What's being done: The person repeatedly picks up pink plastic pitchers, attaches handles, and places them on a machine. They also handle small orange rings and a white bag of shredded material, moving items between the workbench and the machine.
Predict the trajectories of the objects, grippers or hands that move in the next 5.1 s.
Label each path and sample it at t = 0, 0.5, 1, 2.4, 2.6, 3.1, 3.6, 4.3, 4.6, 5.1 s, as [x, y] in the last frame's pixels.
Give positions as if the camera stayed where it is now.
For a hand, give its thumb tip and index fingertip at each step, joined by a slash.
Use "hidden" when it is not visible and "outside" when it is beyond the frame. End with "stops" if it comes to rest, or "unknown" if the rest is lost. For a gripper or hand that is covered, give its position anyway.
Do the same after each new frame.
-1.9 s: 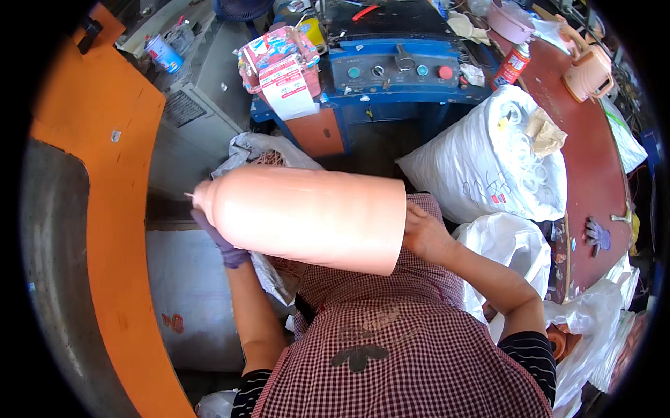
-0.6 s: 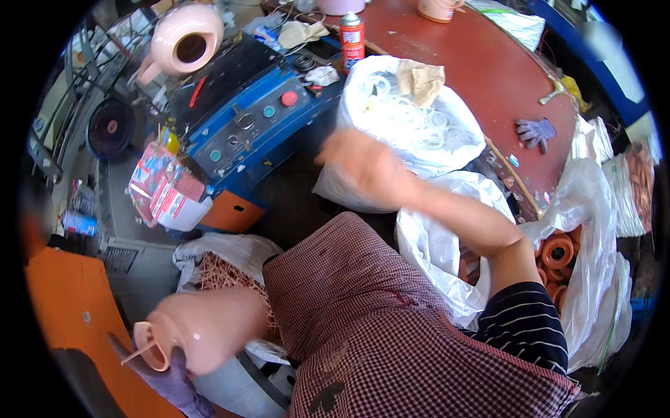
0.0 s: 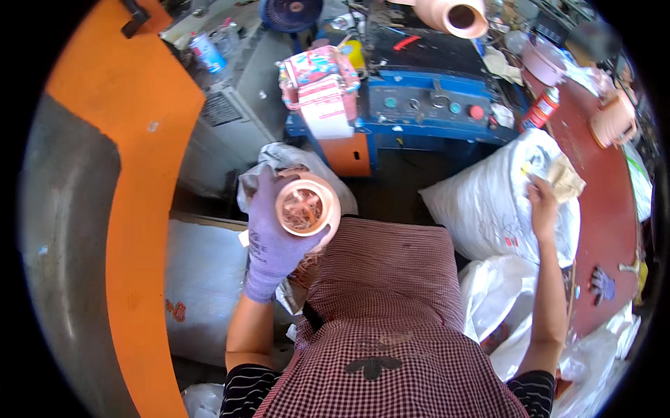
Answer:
pink plastic pitcher: [311, 209] [309, 229] [336, 227] [316, 226] [311, 227] [297, 216] [379, 210] [388, 216] [377, 207] [361, 218]
yellow trimming knife: [527, 173] hidden hidden [394, 224] [379, 231] hidden hidden [530, 186] stops
translucent sealing ring: hidden hidden hidden hidden hidden hidden [412, 219] [407, 235] [372, 210] [369, 234]
left hand: [331, 223]/[277, 167] [370, 238]/[348, 212] [342, 228]/[312, 184] [369, 251]/[386, 190] [369, 251]/[379, 189] [311, 225]/[273, 178] [409, 237]/[381, 175] [415, 254]/[412, 211] [398, 230]/[378, 188] [393, 259]/[372, 209]
right hand: [525, 191]/[527, 179] [350, 223]/[343, 197] [418, 205]/[428, 182] [418, 228]/[425, 223] [397, 227]/[403, 223] [547, 180]/[551, 184] [424, 234]/[403, 213] [415, 257]/[403, 250] [429, 184]/[409, 173] [410, 246]/[398, 240]

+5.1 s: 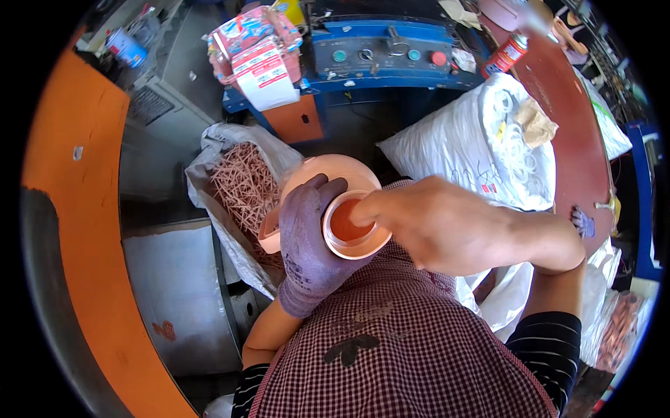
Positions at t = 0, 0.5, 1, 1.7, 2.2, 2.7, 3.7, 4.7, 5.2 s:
pink plastic pitcher: [333, 199] [355, 198] [345, 194] [300, 199] [301, 211] outside outside stops
pink plastic pitcher: outside outside outside outside outside [487, 237] [482, 223] [466, 233] [441, 220]
translucent sealing ring: [350, 220] [378, 226] [358, 212] hidden hidden hidden hidden hidden hidden
left hand: [377, 237]/[345, 187] [398, 243]/[376, 191] [377, 224]/[344, 175] [320, 227]/[274, 180] [309, 238]/[242, 182] unknown
right hand: [402, 226]/[386, 222] [388, 243]/[379, 248] [385, 237]/[373, 232] [472, 62]/[480, 6] outside [507, 220]/[520, 185] [490, 205]/[505, 178] [557, 279]/[553, 281] [502, 338]/[501, 346]

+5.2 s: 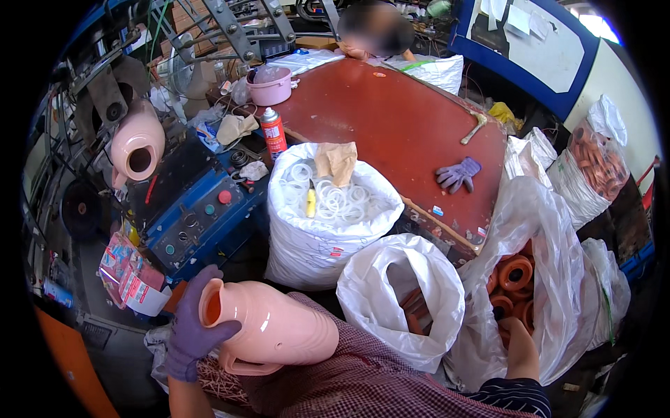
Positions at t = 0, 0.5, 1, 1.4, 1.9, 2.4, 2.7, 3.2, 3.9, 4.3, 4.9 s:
pink plastic pitcher: [274, 324] [238, 305] [234, 342] [255, 341] [241, 344] [241, 335] [251, 339] [245, 355] [233, 353] [240, 365] [221, 369]
orange round pitcher base: hidden [452, 251] [375, 344] [331, 298] [273, 289] [315, 284] [320, 302] [324, 336] [300, 337] hidden hidden
orange U-shaped handle: hidden hidden hidden hidden hidden hidden hidden hidden [439, 193] [203, 154] [189, 274]
left hand: [236, 328]/[210, 275] [163, 329]/[165, 315] [191, 391]/[194, 375] [203, 390]/[211, 374] [200, 387]/[206, 371] [154, 368]/[154, 354] [171, 362]/[171, 350] [188, 370]/[151, 333] [182, 366]/[147, 331] [257, 380]/[202, 335] [239, 387]/[176, 353]
right hand: [500, 312]/[509, 315] [452, 265]/[448, 260] [358, 340]/[363, 327] [329, 297]/[336, 283] [296, 324]/[283, 285] [323, 228]/[297, 235] [347, 246]/[334, 254] [410, 329]/[411, 320] [452, 219]/[454, 229] [258, 212]/[264, 233] [225, 294]/[226, 310]

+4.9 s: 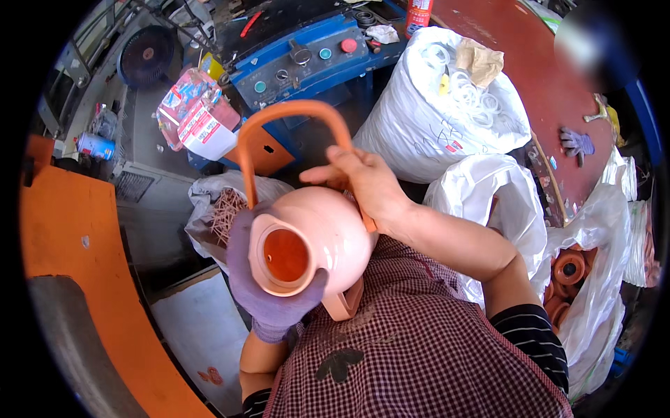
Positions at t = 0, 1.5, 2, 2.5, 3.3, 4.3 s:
pink plastic pitcher: [314, 242] [447, 53] hidden hidden hidden outside
orange U-shaped handle: [293, 110] [410, 43] hidden hidden hidden hidden
left hand: [323, 269]/[249, 208] [292, 79]/[282, 75] [355, 188]/[355, 186] [304, 199]/[303, 191] [265, 354]/[260, 359] [254, 374]/[243, 382]
right hand: [337, 144]/[325, 165] [494, 110]/[495, 99] unknown

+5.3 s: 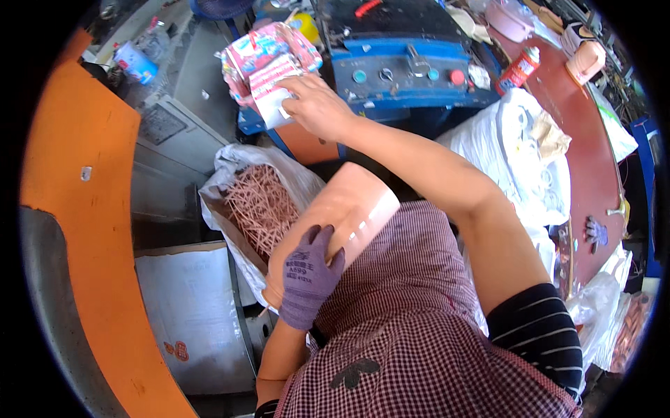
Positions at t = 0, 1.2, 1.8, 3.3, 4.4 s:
pink plastic pitcher: [335, 230] [355, 234] [373, 225] [361, 236] [326, 295]
beige rag: [550, 136] [550, 136] [548, 121] [542, 126] [542, 126]
red and white sticker: hidden [376, 202] [394, 192] [409, 246] hidden
pink plastic sprue: [262, 312] [287, 316] hidden hidden [253, 272]
left hand: [338, 252]/[327, 229] [350, 255]/[339, 233] [354, 236]/[340, 217] [352, 286]/[347, 263] [320, 250]/[305, 188]
right hand: [290, 106]/[292, 101] [393, 204]/[410, 188] [558, 128]/[561, 122] [405, 242]/[398, 236] [351, 316]/[335, 304]

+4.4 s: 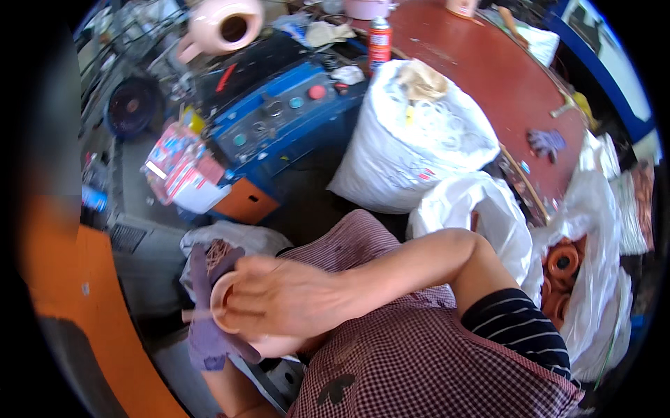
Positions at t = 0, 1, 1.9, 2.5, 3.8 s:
pink plastic pitcher: [223, 23] [223, 23] [223, 23] [223, 23] [386, 226]
pink plastic pitcher: [256, 319] [205, 300] [279, 242] [302, 242] [221, 22]
translucent sealing ring: hidden hidden [306, 247] [325, 252] hidden
left hand: [232, 286]/[213, 247] [181, 316]/[110, 319] [336, 250]/[282, 215] [347, 257]/[313, 226] [273, 75]/[245, 37]
right hand: [254, 325]/[233, 317] [417, 130]/[415, 126] [322, 259]/[303, 256] [349, 266]/[345, 265] [387, 196]/[392, 155]

